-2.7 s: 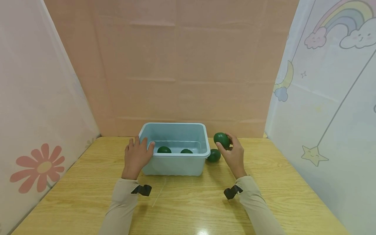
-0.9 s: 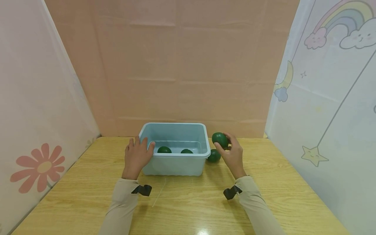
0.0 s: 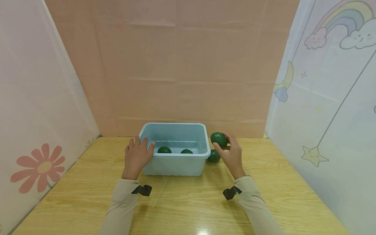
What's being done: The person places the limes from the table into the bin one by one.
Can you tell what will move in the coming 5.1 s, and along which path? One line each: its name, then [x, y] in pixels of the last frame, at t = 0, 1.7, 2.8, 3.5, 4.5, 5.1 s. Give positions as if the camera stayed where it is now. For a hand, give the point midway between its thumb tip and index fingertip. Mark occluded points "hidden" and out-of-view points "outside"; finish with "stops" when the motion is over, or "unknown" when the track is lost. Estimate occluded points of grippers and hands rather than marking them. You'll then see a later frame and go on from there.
dark green lime: [219, 140] [215, 139] [210, 138] [207, 138] [200, 141] [191, 148]
right hand: [221, 139] [217, 139] [212, 139] [209, 139] [202, 142] [202, 142]

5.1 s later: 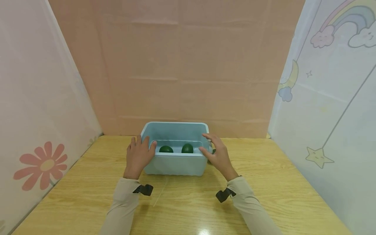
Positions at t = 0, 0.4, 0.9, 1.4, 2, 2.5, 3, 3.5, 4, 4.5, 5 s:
right hand: [204, 142] [207, 141] [208, 139] [211, 138] [214, 137] [215, 137] [217, 137] [218, 137] [219, 138] stops

